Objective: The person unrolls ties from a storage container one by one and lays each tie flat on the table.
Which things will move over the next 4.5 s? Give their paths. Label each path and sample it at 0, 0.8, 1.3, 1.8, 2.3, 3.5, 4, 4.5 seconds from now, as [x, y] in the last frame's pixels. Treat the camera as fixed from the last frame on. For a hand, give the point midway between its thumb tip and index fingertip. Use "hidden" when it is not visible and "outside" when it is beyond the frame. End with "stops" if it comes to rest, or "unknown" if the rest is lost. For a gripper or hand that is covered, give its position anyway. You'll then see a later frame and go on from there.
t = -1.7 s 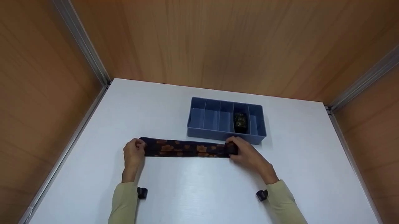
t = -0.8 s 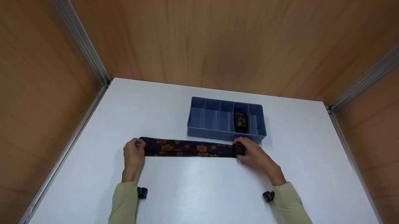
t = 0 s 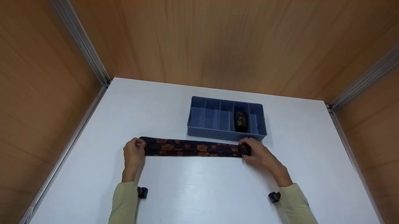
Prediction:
right hand: [238, 150] [244, 151] [246, 152] [251, 153] [254, 154] [255, 153] [256, 154] [258, 153]

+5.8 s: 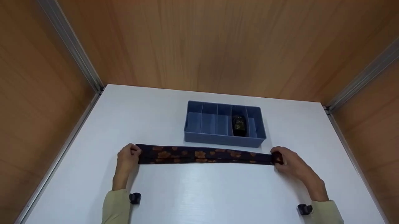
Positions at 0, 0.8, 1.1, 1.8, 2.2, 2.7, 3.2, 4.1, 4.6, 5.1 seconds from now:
navy tie with orange flowers: [209, 155] [211, 155] [212, 155] [214, 156] [215, 156] [218, 155] [220, 155] [222, 156] stops
right hand: [271, 159] [278, 160] [281, 160] [284, 160] [286, 161] [290, 162] [295, 163] [301, 163] [301, 162] [305, 163]

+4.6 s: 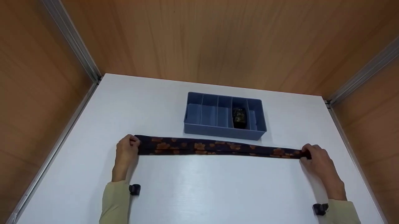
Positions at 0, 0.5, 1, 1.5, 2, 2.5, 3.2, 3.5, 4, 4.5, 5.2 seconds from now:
right hand: [300, 155] [304, 156] [308, 154] [310, 156] [309, 156] [308, 154] [305, 145] [304, 141] [299, 136] [293, 131] [286, 126]

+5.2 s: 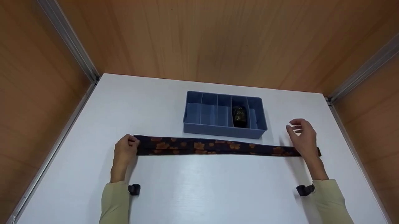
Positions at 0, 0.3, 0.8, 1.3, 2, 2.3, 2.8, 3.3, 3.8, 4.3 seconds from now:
right hand: [287, 124] [284, 123] [280, 121] [275, 119] [266, 116] [262, 116] [255, 115] [249, 115] [242, 115] [238, 116]

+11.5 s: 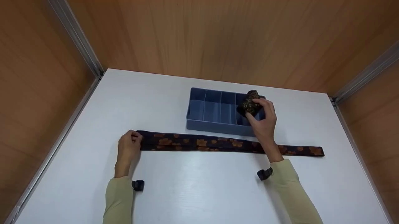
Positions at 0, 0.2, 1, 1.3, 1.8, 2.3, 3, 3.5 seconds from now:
navy tie with orange flowers: [229, 144] [229, 144] [229, 145] [229, 145] [228, 145] [222, 146] [244, 147] [233, 146]
dark green-gold patterned tie: [250, 105] [248, 106] [240, 112] [236, 115] [227, 119] [220, 123] [208, 129] [198, 133]
right hand: [247, 106] [246, 107] [241, 116] [237, 119] [228, 123] [220, 127] [208, 134] [199, 139]

